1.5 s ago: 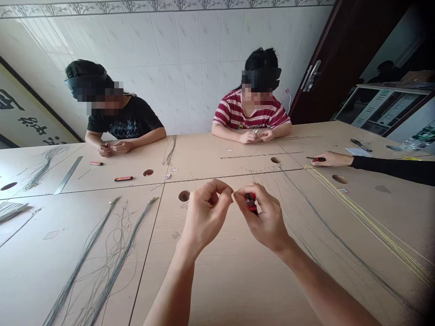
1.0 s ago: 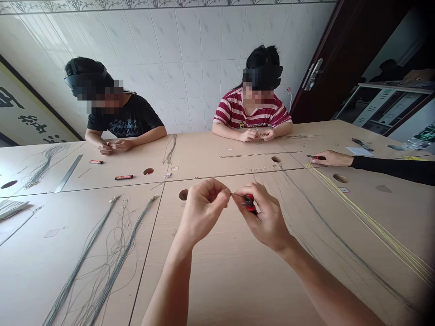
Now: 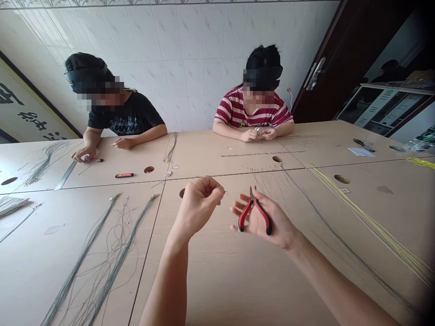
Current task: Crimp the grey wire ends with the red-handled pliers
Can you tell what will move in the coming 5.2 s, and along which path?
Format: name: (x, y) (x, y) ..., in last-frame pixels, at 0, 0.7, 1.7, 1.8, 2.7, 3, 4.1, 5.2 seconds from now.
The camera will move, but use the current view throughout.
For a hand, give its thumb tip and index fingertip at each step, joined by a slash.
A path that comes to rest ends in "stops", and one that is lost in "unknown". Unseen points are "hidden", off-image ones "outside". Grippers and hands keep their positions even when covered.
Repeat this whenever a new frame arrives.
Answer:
red-handled pliers: (254, 210) (253, 195) (251, 200) (251, 200) (252, 198) (256, 197) (256, 211) (253, 213)
thin grey wire: (226, 192) (226, 197) (228, 199) (228, 199) (230, 199) (232, 198) (226, 209) (225, 211)
left hand: (220, 191)/(221, 198) (220, 197)/(222, 203) (222, 198)/(222, 204) (223, 198)/(222, 204) (224, 199)/(224, 205) (229, 203)/(230, 207) (230, 178)/(229, 189) (222, 182)/(223, 191)
right hand: (252, 194)/(243, 199) (256, 191)/(247, 186) (255, 197)/(245, 195) (255, 197)/(246, 194) (256, 193)/(254, 196) (262, 191)/(258, 195) (268, 202)/(257, 207) (262, 204)/(254, 209)

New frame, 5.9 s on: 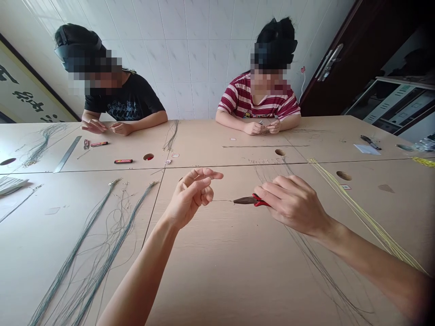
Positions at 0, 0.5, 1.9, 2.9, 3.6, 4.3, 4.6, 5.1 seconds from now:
red-handled pliers: (256, 200) (256, 199) (251, 201) (251, 202) (248, 202) (247, 204) (244, 206) (251, 207)
thin grey wire: (222, 201) (230, 202) (237, 206) (237, 203) (234, 202) (232, 207) (230, 207) (226, 209)
left hand: (210, 179)/(210, 177) (228, 202)/(226, 210) (236, 205)/(233, 212) (240, 204)/(229, 209) (235, 200)/(226, 206) (231, 203)/(226, 211) (229, 205)/(223, 212) (221, 205)/(219, 212)
right hand: (268, 188)/(260, 194) (270, 189)/(259, 193) (240, 205)/(248, 210) (241, 206)/(249, 210) (238, 206)/(243, 207) (236, 208)/(243, 212) (235, 210)/(240, 213) (252, 204)/(248, 204)

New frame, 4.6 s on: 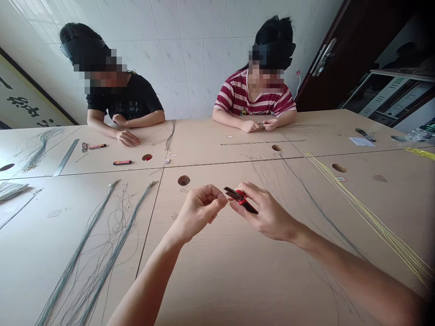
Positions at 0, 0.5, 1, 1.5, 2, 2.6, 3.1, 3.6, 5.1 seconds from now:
red-handled pliers: (241, 199) (248, 201) (247, 201) (247, 201) (251, 200) (249, 205) (247, 205) (246, 204) (245, 221)
thin grey wire: (228, 201) (224, 203) (227, 204) (227, 204) (229, 203) (222, 204) (222, 207) (221, 206) (233, 213)
left hand: (226, 199)/(221, 207) (219, 200)/(217, 206) (222, 202)/(221, 208) (223, 202)/(222, 207) (227, 205)/(225, 207) (201, 182)/(198, 186) (218, 178)/(212, 184) (215, 175)/(210, 179) (214, 180)/(214, 186)
right hand: (232, 204)/(237, 206) (249, 198)/(245, 198) (250, 197)/(246, 200) (249, 196)/(246, 200) (253, 194)/(251, 198) (254, 196)/(251, 202) (252, 194)/(253, 203) (251, 192)/(251, 199) (242, 207)/(240, 216)

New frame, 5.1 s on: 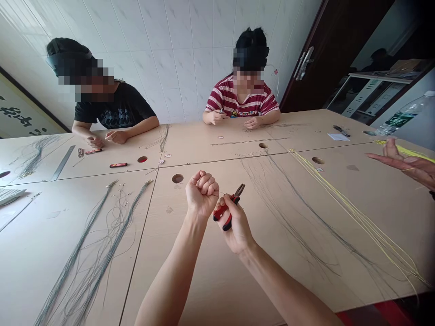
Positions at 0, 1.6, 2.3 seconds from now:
red-handled pliers: (229, 206) hidden (303, 219)
thin grey wire: (219, 200) (317, 283) (290, 236)
left hand: (202, 173)/(201, 177) (325, 314)/(319, 320) (291, 238)/(288, 244)

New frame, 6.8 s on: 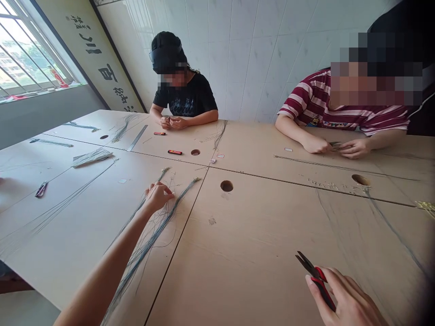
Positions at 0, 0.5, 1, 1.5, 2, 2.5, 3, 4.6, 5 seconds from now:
red-handled pliers: (313, 272) (317, 280) (315, 282) (303, 267) (234, 230) (234, 232) (239, 216) hidden (347, 170)
thin grey wire: hidden hidden (164, 214) (165, 216) (179, 225) (180, 232) (194, 215) hidden (276, 237)
left hand: (173, 195)/(171, 198) (169, 193)/(168, 196) (168, 191)/(167, 194) (176, 186)/(174, 186) (217, 218)/(217, 199) (221, 228)/(224, 201) (186, 219)/(191, 219) (156, 210)/(162, 211) (158, 200)/(160, 189)

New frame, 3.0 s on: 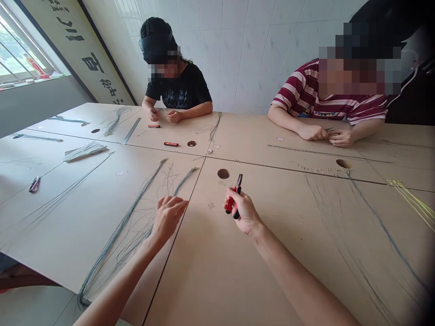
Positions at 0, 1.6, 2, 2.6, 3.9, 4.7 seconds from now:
red-handled pliers: (235, 197) hidden (325, 143) (288, 172) (303, 166) (295, 168)
thin grey wire: (194, 199) hidden (267, 206) (279, 216) (277, 196) (274, 216)
left hand: (186, 205)/(190, 206) (155, 199)/(161, 201) (157, 187)/(159, 178) (281, 164)/(282, 166) (279, 160)/(273, 172) (280, 165)/(272, 175)

